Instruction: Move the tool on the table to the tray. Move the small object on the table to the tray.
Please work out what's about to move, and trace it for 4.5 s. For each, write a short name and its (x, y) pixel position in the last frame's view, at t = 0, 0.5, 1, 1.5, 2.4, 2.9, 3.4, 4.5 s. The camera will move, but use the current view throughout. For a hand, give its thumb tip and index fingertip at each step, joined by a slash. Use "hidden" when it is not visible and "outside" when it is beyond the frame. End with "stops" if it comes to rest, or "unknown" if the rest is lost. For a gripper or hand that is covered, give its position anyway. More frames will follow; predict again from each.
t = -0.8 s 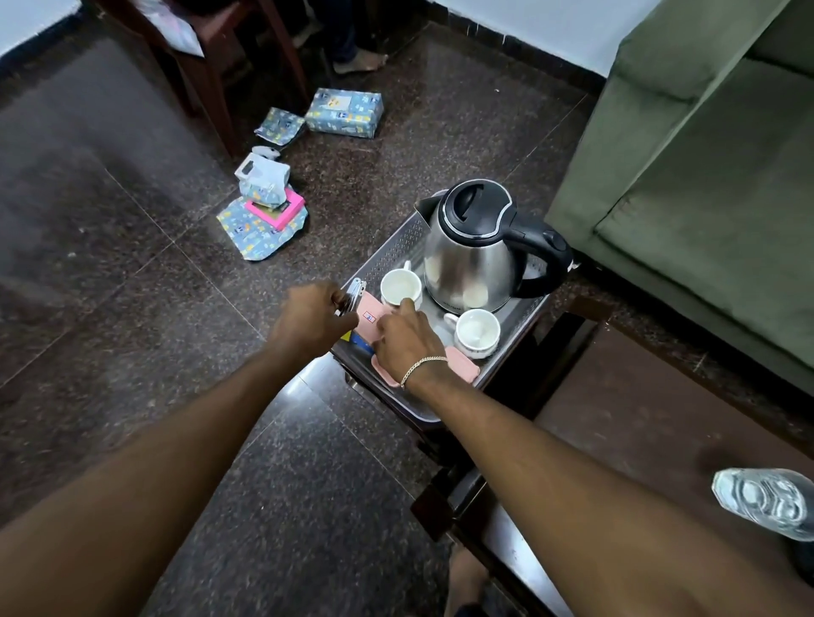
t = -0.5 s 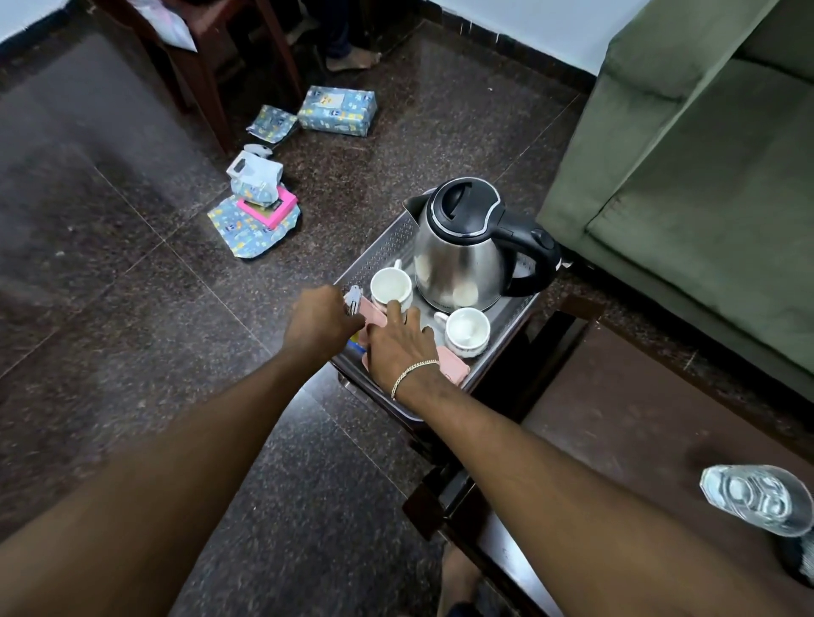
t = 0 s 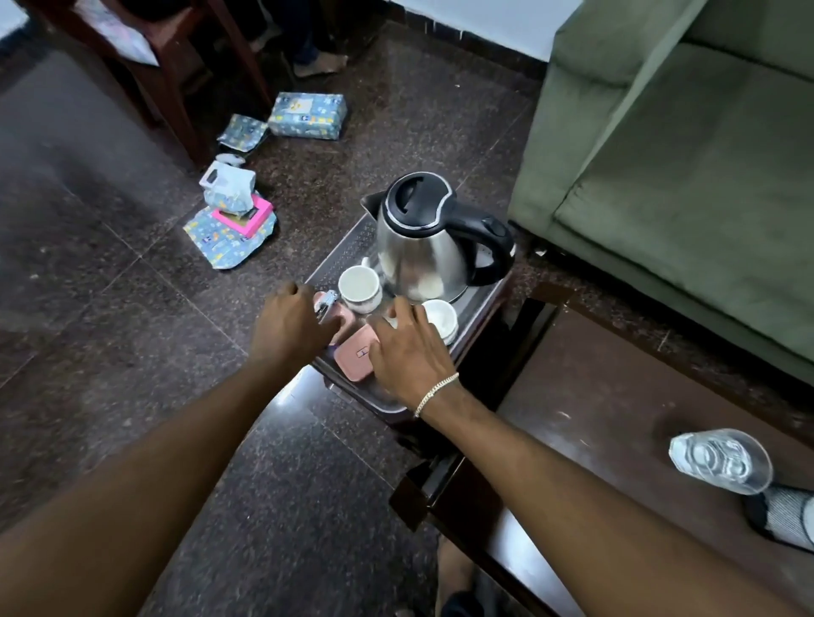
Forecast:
small blue and black packets: hidden outside outside hidden hidden (522, 462) (363, 344) (370, 332)
small round purple piece: hidden hidden outside outside outside (628, 490) (414, 336) (423, 358)
small round cream piece: hidden hidden outside outside outside (586, 463) (394, 328) (392, 369)
left hand: (337, 320)/(311, 307) (574, 498)/(560, 426) outside outside outside/(654, 591) (524, 483)/(535, 450) (359, 362)/(373, 319) (392, 378)/(395, 349)
right hand: (381, 344)/(377, 324) (608, 462)/(601, 436) outside outside outside (589, 479)/(585, 458) (396, 338)/(397, 323) (427, 366)/(415, 339)

